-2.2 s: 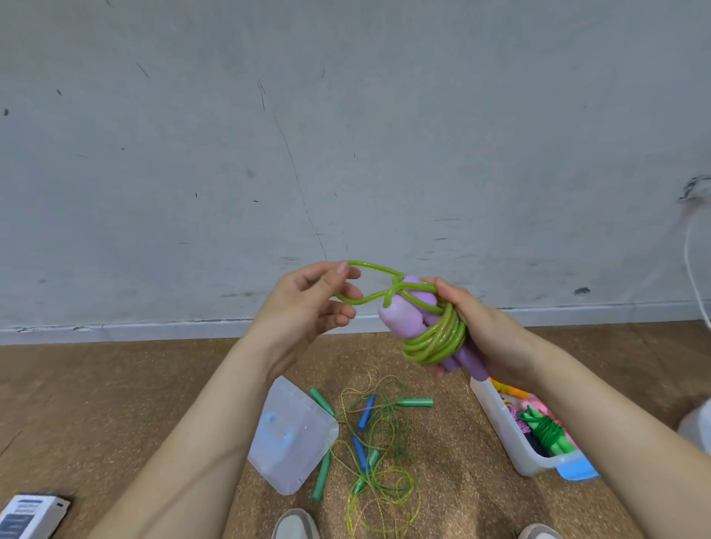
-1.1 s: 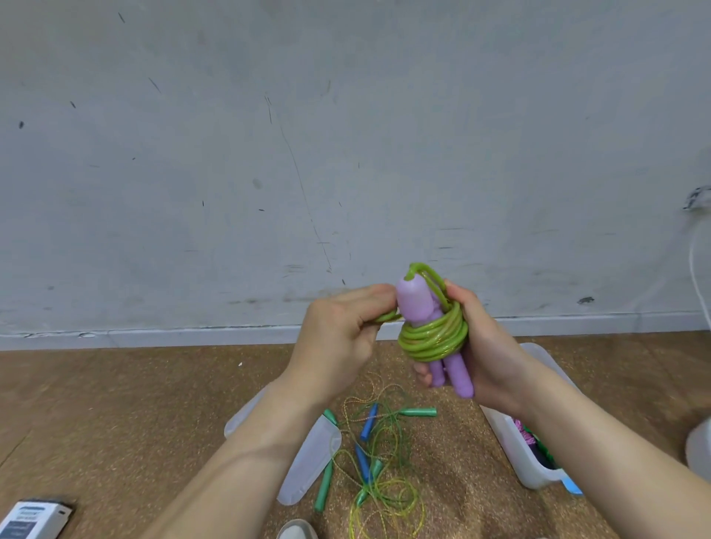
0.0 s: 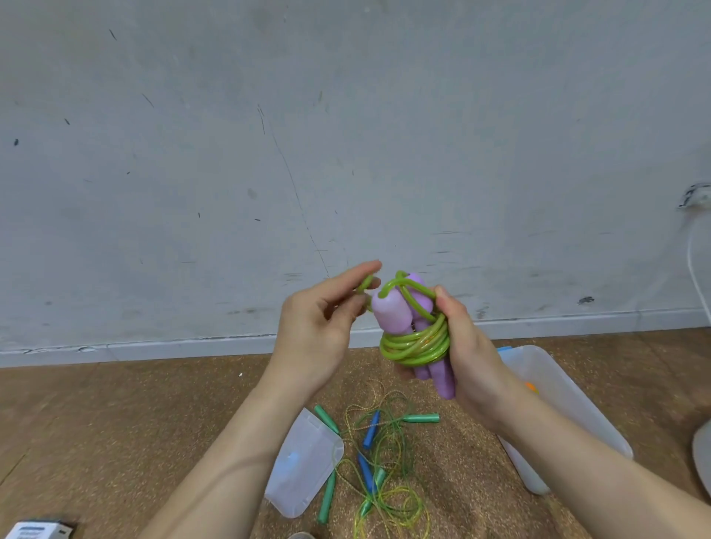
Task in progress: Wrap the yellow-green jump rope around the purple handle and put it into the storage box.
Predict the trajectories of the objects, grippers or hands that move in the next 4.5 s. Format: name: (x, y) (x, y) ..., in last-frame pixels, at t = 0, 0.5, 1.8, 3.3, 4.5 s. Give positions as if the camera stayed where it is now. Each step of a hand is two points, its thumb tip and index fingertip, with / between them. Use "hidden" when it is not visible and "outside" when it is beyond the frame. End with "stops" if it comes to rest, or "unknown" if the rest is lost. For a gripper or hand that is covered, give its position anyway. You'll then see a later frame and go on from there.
yellow-green jump rope with purple handles: (414, 333) (422, 353) (409, 302) (411, 297) (403, 343)
left hand: (359, 296)/(380, 263) (373, 309)/(399, 288) (372, 265)/(380, 267) (391, 271)/(386, 255) (395, 311)/(398, 265)
right hand: (430, 285)/(388, 322) (412, 302)/(391, 349) (405, 287)/(410, 273) (393, 284)/(410, 268) (405, 286)/(400, 288)

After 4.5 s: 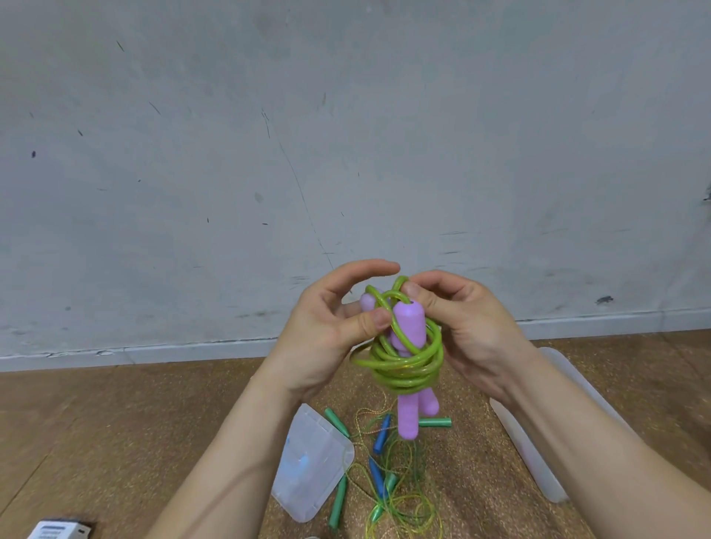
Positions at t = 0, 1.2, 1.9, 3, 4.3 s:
yellow-green jump rope with purple handles: (405, 350) (388, 328) (411, 319) (425, 292) (430, 319)
left hand: (396, 317)/(400, 269) (390, 295)/(367, 273) (372, 280)/(378, 276) (412, 276)/(401, 287) (414, 293)/(403, 294)
right hand: (407, 291)/(402, 293) (386, 330)/(380, 279) (378, 328)/(388, 293) (405, 283)/(426, 275) (412, 284)/(410, 279)

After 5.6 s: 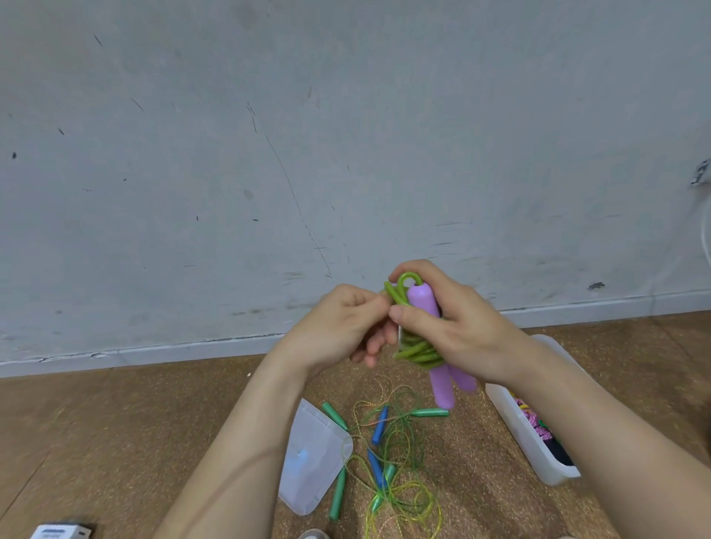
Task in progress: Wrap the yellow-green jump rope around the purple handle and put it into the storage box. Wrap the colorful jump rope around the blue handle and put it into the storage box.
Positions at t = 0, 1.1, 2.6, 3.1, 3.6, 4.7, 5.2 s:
yellow-green jump rope with purple handles: (420, 331) (404, 326) (556, 337) (568, 397) (545, 378) (536, 386) (536, 386)
multicolored jump rope with blue handles: (375, 447) (375, 447) (375, 447) (375, 447) (375, 447) (385, 434) (378, 375)
yellow jump rope with green handles: (398, 500) (398, 500) (398, 500) (398, 500) (398, 500) (423, 486) (413, 313)
dark green jump rope with green handles: (405, 433) (405, 433) (405, 433) (405, 433) (405, 433) (405, 433) (403, 418)
left hand: (390, 299)/(390, 338) (365, 276)/(371, 321) (522, 324)/(537, 341) (552, 403)/(559, 405) (550, 396)/(559, 397) (413, 467)/(418, 460) (365, 310)/(362, 312)
right hand: (386, 308)/(387, 290) (375, 305)/(377, 301) (576, 361)/(572, 319) (586, 410)/(574, 407) (557, 398)/(546, 388) (407, 462)/(409, 475) (398, 275)/(407, 286)

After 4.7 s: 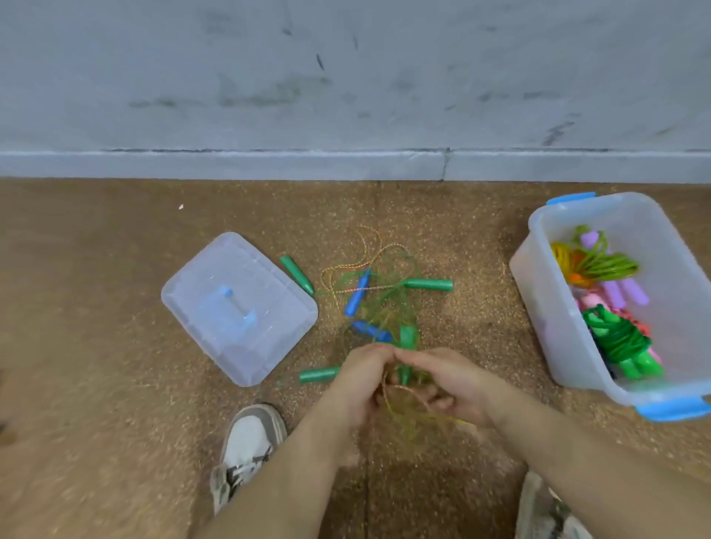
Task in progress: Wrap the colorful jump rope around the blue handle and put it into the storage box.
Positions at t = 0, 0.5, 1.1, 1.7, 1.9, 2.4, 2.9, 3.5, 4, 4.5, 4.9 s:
multicolored jump rope with blue handles: (362, 309) (360, 251) (265, 239) (342, 353) (300, 270) (266, 132) (310, 54) outside hidden hidden outside
yellow jump rope with green handles: (407, 383) outside (503, 263) hidden hidden (544, 404) (568, 443) outside stops
dark green jump rope with green handles: (394, 296) (415, 378) (447, 464) hidden hidden hidden hidden hidden hidden hidden hidden
left hand: (397, 364)/(407, 359) outside unknown

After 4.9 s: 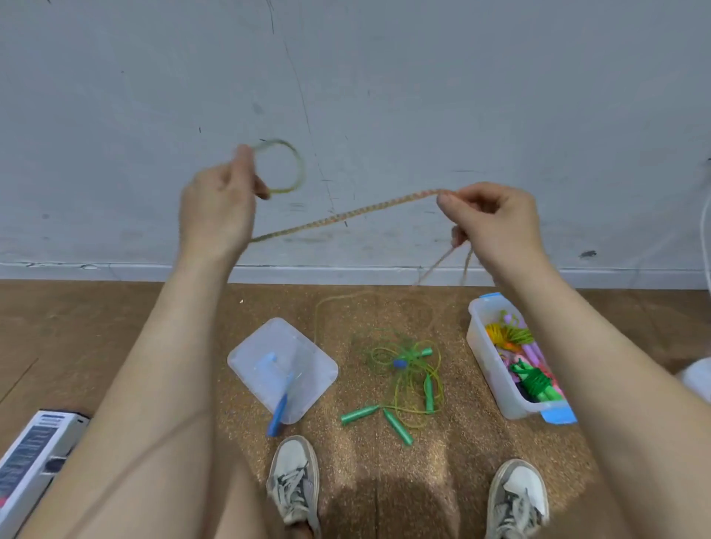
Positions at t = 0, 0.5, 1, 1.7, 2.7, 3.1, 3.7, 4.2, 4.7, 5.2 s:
multicolored jump rope with blue handles: (350, 213) (394, 247) (358, 243) (453, 291) (408, 314) (380, 319) (373, 312) (365, 282) (376, 289) (393, 257)
left hand: (242, 150)/(270, 194) (375, 244)/(373, 256) (231, 198)/(246, 202) (445, 326)/(441, 347) (290, 209)/(301, 236) (396, 268)/(395, 240) (416, 270)/(405, 274) (371, 216)/(379, 232) (336, 201)/(337, 198) (327, 184)/(345, 195)
right hand: (442, 191)/(446, 206) (405, 266)/(420, 273) (443, 263)/(450, 285) (470, 210)/(448, 222) (391, 237)/(394, 252) (409, 223)/(381, 241) (412, 216)/(381, 236) (371, 251)/(369, 254) (355, 257)/(346, 274) (369, 282)/(386, 269)

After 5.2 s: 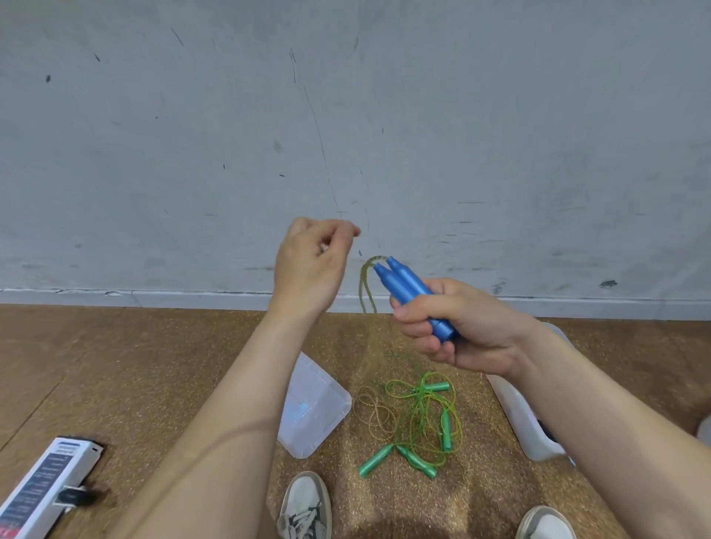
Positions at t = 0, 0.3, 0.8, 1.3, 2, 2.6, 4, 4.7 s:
multicolored jump rope with blue handles: (409, 295) (406, 294) (430, 273) (419, 310) (415, 311) (451, 258) (412, 328) (458, 240)
left hand: (345, 223)/(362, 232) (385, 214)/(378, 270) (385, 296)/(403, 277) (412, 310)/(411, 303) (443, 268)/(412, 320) (424, 283)/(420, 292) (453, 279)/(436, 318) (428, 264)/(438, 283)
right hand: (386, 319)/(402, 307) (383, 312)/(395, 309) (421, 305)/(432, 300) (391, 323)/(428, 330) (403, 332)/(420, 353) (443, 261)/(446, 266) (396, 359)/(429, 338) (486, 227)/(466, 246)

